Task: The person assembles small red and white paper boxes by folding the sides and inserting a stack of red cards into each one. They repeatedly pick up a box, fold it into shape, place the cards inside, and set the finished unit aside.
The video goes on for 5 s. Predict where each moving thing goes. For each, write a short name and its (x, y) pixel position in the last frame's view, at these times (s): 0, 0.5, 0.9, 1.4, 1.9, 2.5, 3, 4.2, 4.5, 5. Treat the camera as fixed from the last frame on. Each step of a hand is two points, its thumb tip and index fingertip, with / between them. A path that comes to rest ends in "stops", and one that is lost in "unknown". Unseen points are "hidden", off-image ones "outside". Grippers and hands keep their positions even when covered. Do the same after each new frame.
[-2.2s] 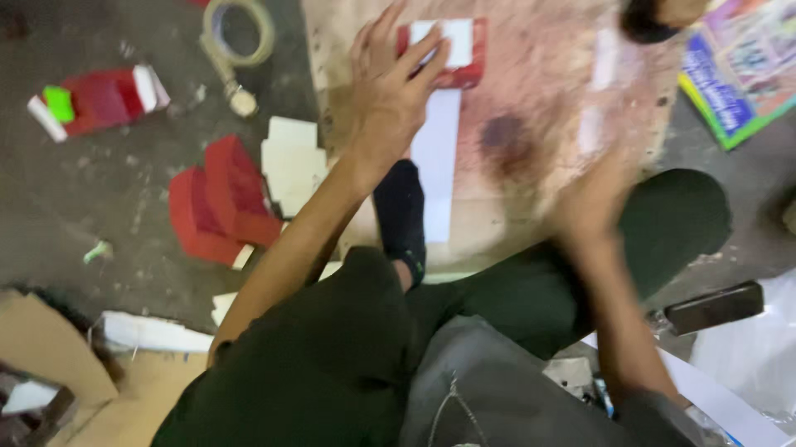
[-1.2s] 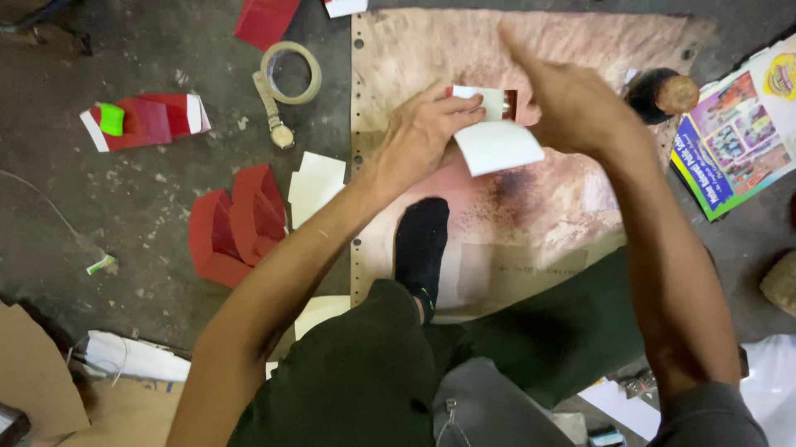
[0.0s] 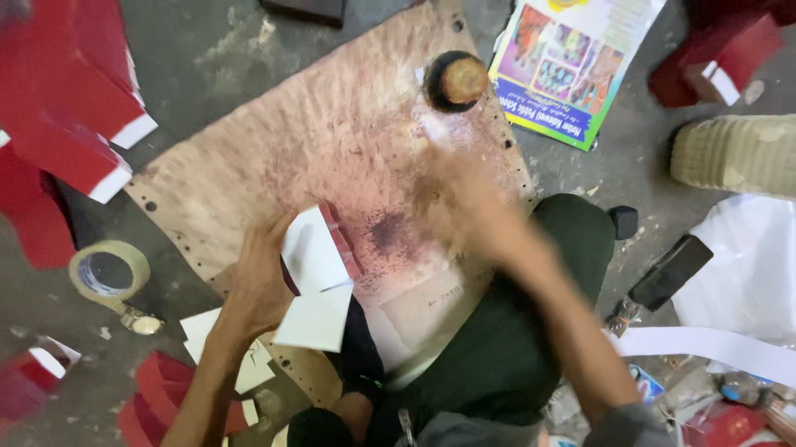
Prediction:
stacked bundle of red cards: (330, 246) (336, 230) (332, 230) (317, 227) (305, 253) (299, 237) (315, 223) (336, 202) (336, 240) (340, 230)
white paper strip: (316, 273) (328, 260) (324, 261) (308, 246) (305, 244) (281, 199) (302, 188) (331, 179) (328, 215) (332, 203)
left hand: (327, 287)/(287, 208) (330, 268)/(289, 212) (338, 268)/(290, 208) (340, 269)/(290, 211) (325, 258)/(287, 199) (332, 254)/(280, 202) (309, 256)/(274, 210) (329, 228)/(312, 205) (329, 264)/(295, 231) (329, 259)/(295, 224)

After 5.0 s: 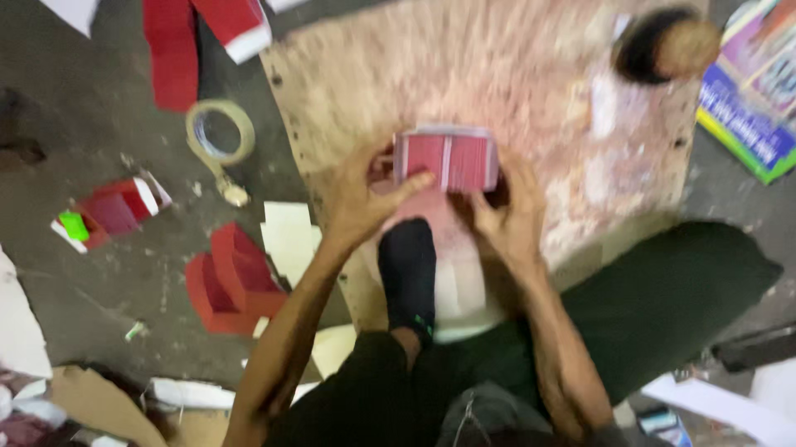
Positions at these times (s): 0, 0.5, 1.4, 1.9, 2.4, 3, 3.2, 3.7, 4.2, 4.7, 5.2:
stacked bundle of red cards: (445, 160) (433, 153) (386, 184) (365, 196) (367, 192) (370, 184) (373, 177) (382, 194) (383, 190) (393, 186) (383, 179)
white paper strip: (448, 129) (431, 160) (388, 192) (368, 205) (369, 200) (371, 189) (373, 182) (384, 200) (386, 196) (382, 198) (381, 170)
red card with gold print: hidden hidden hidden hidden hidden (443, 93) (443, 93) (443, 104) (452, 95) (443, 191) (393, 192)
left hand: (425, 186)/(401, 140) (413, 186)/(397, 165) (364, 206)/(334, 178) (345, 219)/(323, 190) (348, 216)/(327, 186) (352, 204)/(332, 175) (355, 197)/(333, 167) (365, 208)/(339, 179) (366, 205)/(338, 177) (344, 198)/(334, 164) (366, 198)/(323, 168)
right hand: (467, 193)/(494, 159) (452, 188)/(470, 175) (393, 48)/(417, 11) unknown

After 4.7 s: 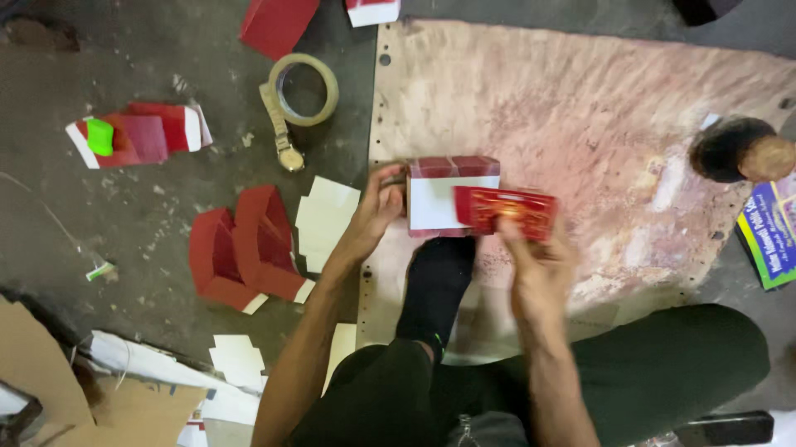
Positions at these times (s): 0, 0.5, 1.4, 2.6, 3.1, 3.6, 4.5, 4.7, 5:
stacked bundle of red cards: (450, 194) (449, 186) (478, 195) outside hidden hidden hidden hidden hidden
white paper strip: (435, 202) (449, 176) (490, 176) hidden hidden hidden hidden hidden hidden
red card with gold print: (505, 212) (444, 199) (466, 198) hidden hidden hidden hidden hidden hidden
left hand: (403, 192)/(395, 157) (430, 199)/(388, 158) (458, 209)/(449, 166) unknown
right hand: (506, 220)/(517, 199) (461, 203)/(468, 211) (654, 138)/(714, 100) outside outside outside outside outside outside

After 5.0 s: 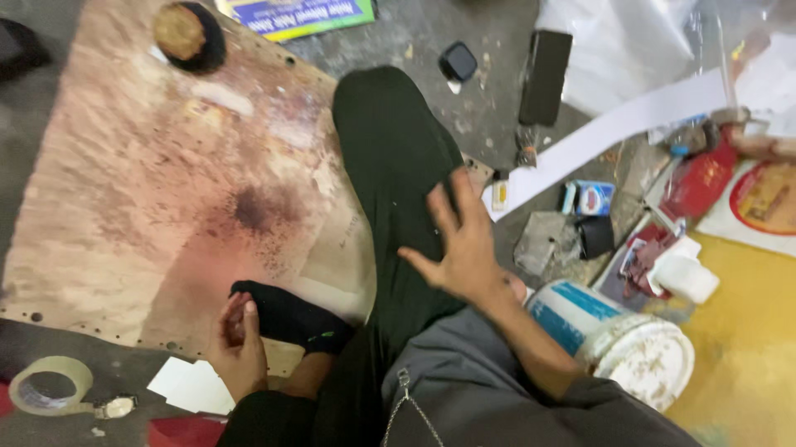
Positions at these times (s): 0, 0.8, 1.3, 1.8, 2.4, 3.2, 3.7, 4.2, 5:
long white paper strip: (609, 130) (605, 158) (675, 138) (725, 97) (610, 156) (122, 316) (126, 265) (58, 236) outside
thick stack of red cards: outside outside outside outside outside outside outside outside (237, 252)
left hand: (246, 308)/(236, 297) (424, 179)/(417, 132) (316, 223)/(313, 200) (280, 257)/(270, 236) (248, 287)/(236, 270) (93, 245)/(61, 245) (48, 219)/outside (111, 257)/(78, 256) (184, 314)/(128, 297)
right hand: (412, 250)/(434, 202) (603, 161)/(622, 158) (690, 161)/(693, 160) (688, 149)/(727, 118) (663, 142)/(669, 126) (167, 298)/(130, 264) outside outside (207, 296)/(145, 275)

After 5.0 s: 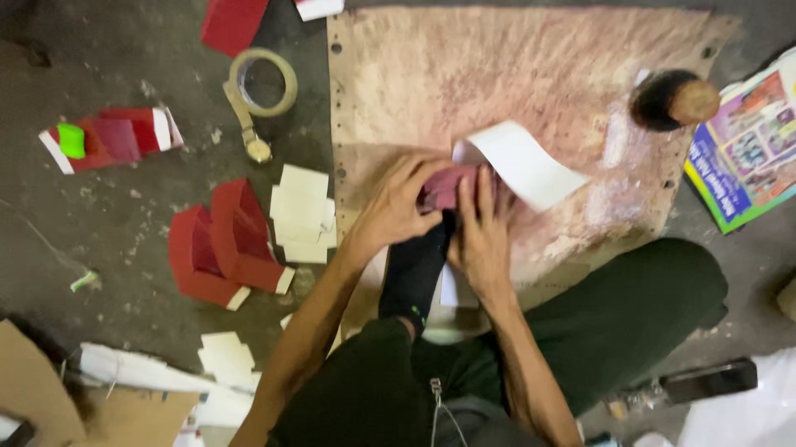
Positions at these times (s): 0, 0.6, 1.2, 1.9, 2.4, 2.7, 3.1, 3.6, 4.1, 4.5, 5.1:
long white paper strip: (504, 159) (504, 159) (504, 159) (504, 159) (504, 159) (504, 159) (504, 159) (504, 159) (471, 107) (538, 148) (538, 148)
thick stack of red cards: (458, 189) (450, 181) (454, 170) (462, 183) (456, 194) (468, 178) (469, 198) (475, 186) (470, 207) (480, 205) (470, 205)
left hand: (444, 213)/(448, 161) (437, 164)/(440, 135) (444, 169)/(445, 143) (460, 214)/(447, 145) (449, 188)/(449, 151) (448, 160)/(450, 127) (456, 166)/(462, 149) (451, 170)/(461, 164) (448, 187)/(455, 183) (450, 173)/(456, 156) (456, 172)/(462, 157)
right hand: (464, 221)/(491, 176) (476, 224)/(476, 190) (477, 194)/(487, 181) (460, 214)/(521, 166) (459, 225)/(498, 160) (469, 220)/(526, 155) (457, 217)/(523, 155) (441, 231)/(500, 177) (529, 4)/outside (539, 159)/(534, 130) (487, 200)/(490, 168)

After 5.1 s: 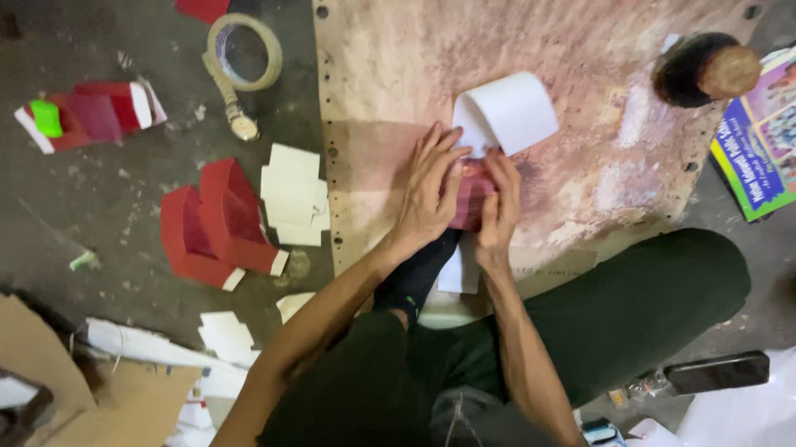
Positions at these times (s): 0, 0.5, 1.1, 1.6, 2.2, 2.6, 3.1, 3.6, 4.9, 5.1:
long white paper strip: (500, 114) (500, 114) (500, 114) (500, 114) (500, 114) (500, 114) (500, 114) (500, 114) (505, 177) (498, 114)
thick stack of red cards: (471, 192) (515, 211) (464, 200) stops
stack of red cards with white tabs: (90, 115) (90, 115) outside (19, 127) (290, 113) (335, 91) (348, 124) (333, 117) (726, 264) (662, 223)
small bright green object: (47, 118) (47, 118) outside (19, 149) (62, 163) stops
left hand: (458, 162)/(466, 144) (485, 208)/(495, 176) (25, 95)/outside (55, 140)/(45, 133) (352, 149)/(299, 47) (372, 128)/(319, 26) (359, 139)/(370, 71) (367, 154)/(332, 50) (457, 155)/(509, 116) (484, 92)/(519, 44)
right hand: (489, 195)/(496, 158) (499, 250)/(562, 201) (71, 106)/(77, 53) (103, 144)/(101, 94) (379, 144)/(334, 67) (385, 138)/(412, 29) (406, 11)/outside (380, 147)/(370, 90) (731, 284)/(737, 237) (635, 222)/(680, 186)

